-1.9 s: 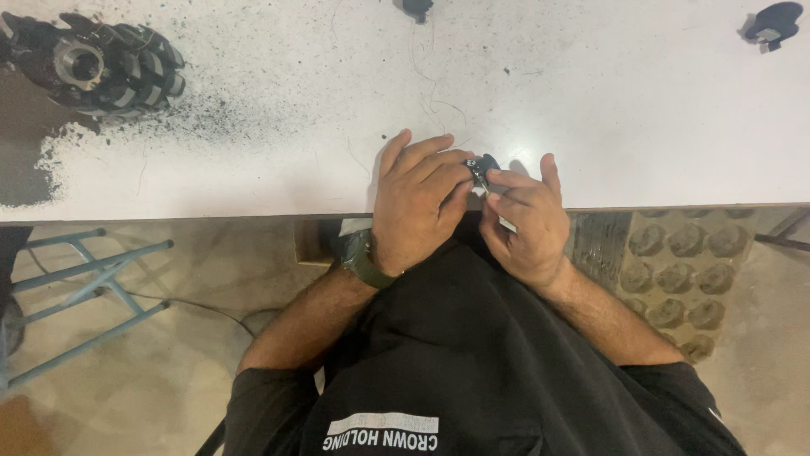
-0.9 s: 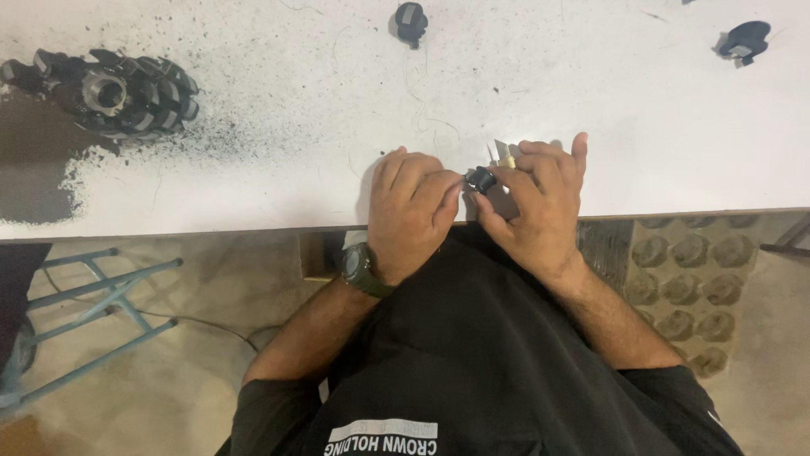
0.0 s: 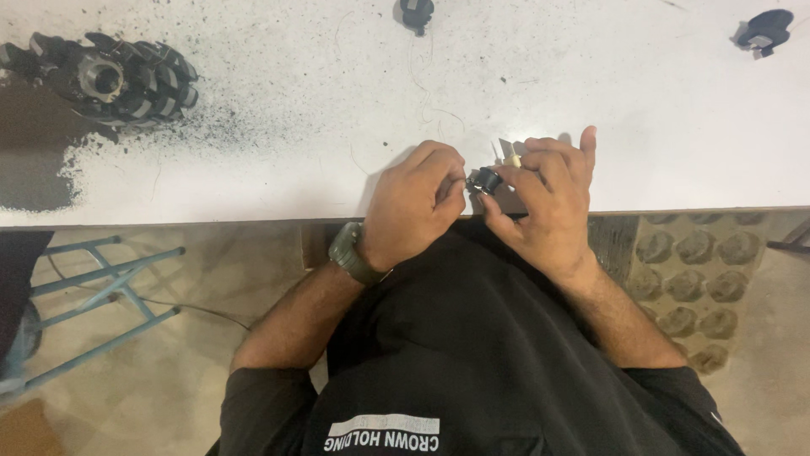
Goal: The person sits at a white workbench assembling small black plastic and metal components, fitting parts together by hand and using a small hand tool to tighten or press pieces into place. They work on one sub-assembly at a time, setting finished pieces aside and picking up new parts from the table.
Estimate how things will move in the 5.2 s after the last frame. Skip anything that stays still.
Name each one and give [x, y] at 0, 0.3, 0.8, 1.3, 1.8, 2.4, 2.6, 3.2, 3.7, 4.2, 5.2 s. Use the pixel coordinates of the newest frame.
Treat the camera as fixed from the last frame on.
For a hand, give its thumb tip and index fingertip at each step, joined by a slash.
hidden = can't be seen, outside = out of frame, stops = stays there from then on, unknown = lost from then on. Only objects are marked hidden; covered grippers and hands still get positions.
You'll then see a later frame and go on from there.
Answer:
small black coil bobbin: [485, 181] [490, 184] [491, 185] [620, 68] [680, 36] stops
small black coil bobbin: [415, 13] [415, 13] [415, 13] outside [478, 167] [489, 177] [482, 175] [477, 178] [474, 180] [476, 181] [474, 174]
small blade with taped handle: [510, 156] [525, 187] [515, 227] [612, 129] [498, 149] [508, 155] [512, 156] [511, 219] [505, 221] [503, 222] [504, 189]
left hand: [461, 186]/[458, 178] [470, 191]/[459, 186] [475, 195]/[464, 190] [432, 3]/outside [481, 179]/[472, 144] [469, 196]/[480, 174] [469, 198]/[472, 180] [463, 197]/[462, 186] [462, 199]/[463, 189] [463, 194]/[460, 187] [454, 192]/[462, 161]
right hand: [488, 198]/[498, 171] [504, 199]/[509, 189] [496, 209]/[502, 203] [601, 144]/[612, 132] [482, 198]/[490, 160] [481, 196]/[497, 164] [479, 191]/[502, 166] [493, 205]/[499, 197] [487, 206]/[493, 198] [486, 208]/[491, 201] [505, 195]/[498, 190]

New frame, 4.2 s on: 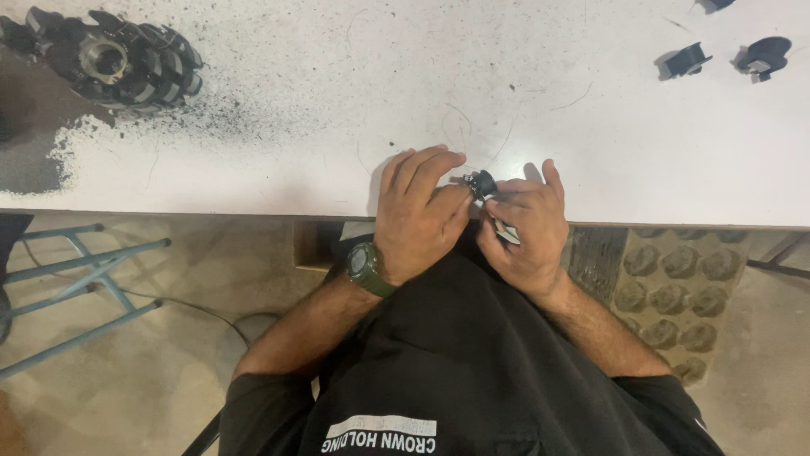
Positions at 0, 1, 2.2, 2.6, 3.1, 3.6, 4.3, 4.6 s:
small black coil bobbin: [481, 186] [481, 178] [483, 185] [478, 187] [476, 189] [485, 194] [691, 57] [691, 57]
small blade with taped handle: [504, 228] [507, 196] [504, 161] [500, 162] [498, 161] [510, 232] [634, 132] [450, 135]
left hand: [465, 199]/[463, 192] [457, 196]/[468, 165] [460, 202]/[462, 190] [461, 210]/[463, 195] [457, 196]/[449, 193] [469, 207]/[459, 203] [363, 151]/[358, 145] [202, 89]/[91, 59]
right hand: [487, 214]/[493, 207] [507, 202]/[502, 196] [478, 201]/[491, 176] [476, 203]/[488, 178] [484, 205]/[487, 176] [492, 217]/[501, 209] [630, 132]/[646, 128] [450, 149]/[454, 123]

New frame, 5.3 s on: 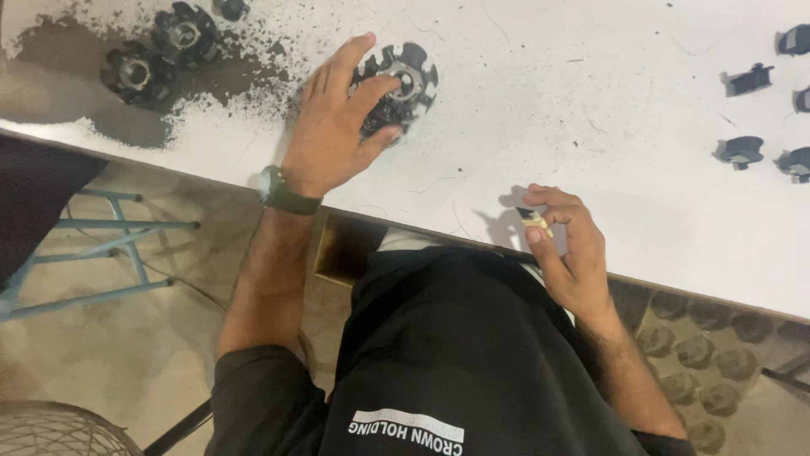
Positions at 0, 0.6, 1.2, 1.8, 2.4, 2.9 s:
small blade with taped handle: [534, 220] [595, 226] [564, 235] [557, 259] stops
round black stator with metal hub: [402, 82] [527, 220] [523, 226] [530, 227] stops
left hand: [396, 140]/[387, 87] [521, 264]/[521, 215] [506, 248]/[516, 219] [529, 230]/[531, 219] [526, 228]/[523, 221] [525, 226]/[528, 210]
right hand: [532, 228]/[540, 222] [588, 231]/[600, 231] [556, 237]/[576, 228] [547, 247]/[561, 239] stops

